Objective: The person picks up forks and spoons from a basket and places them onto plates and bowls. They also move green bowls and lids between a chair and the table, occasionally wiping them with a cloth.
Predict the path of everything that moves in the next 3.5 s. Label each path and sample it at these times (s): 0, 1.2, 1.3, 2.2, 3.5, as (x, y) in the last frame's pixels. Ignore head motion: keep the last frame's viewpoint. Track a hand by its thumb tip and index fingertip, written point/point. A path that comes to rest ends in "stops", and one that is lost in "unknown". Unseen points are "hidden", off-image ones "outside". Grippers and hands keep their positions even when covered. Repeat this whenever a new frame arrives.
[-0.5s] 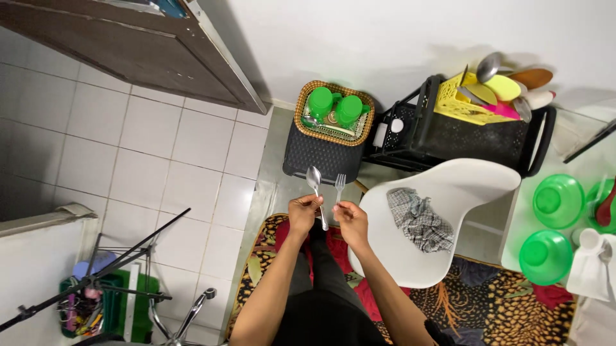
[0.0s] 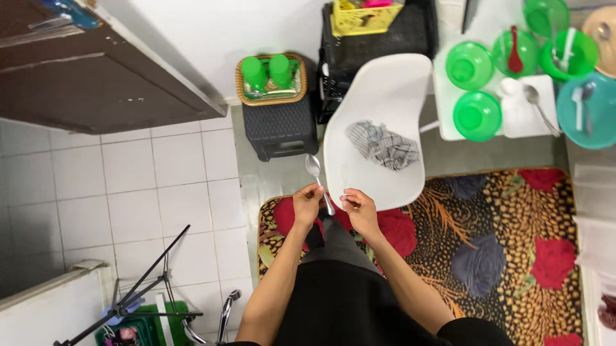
metal spoon: (320, 184) (467, 127) (466, 115) (460, 122) (474, 127)
metal fork: (345, 186) (503, 126) (502, 115) (483, 118) (483, 124)
left hand: (322, 187)/(324, 185) (466, 131)/(462, 130) (464, 124)/(460, 123) (459, 127)/(455, 125) (473, 132)/(467, 127)
right hand: (344, 201)/(344, 192) (504, 141)/(500, 138) (502, 133)/(499, 131) (489, 132)/(485, 133) (492, 133)/(489, 135)

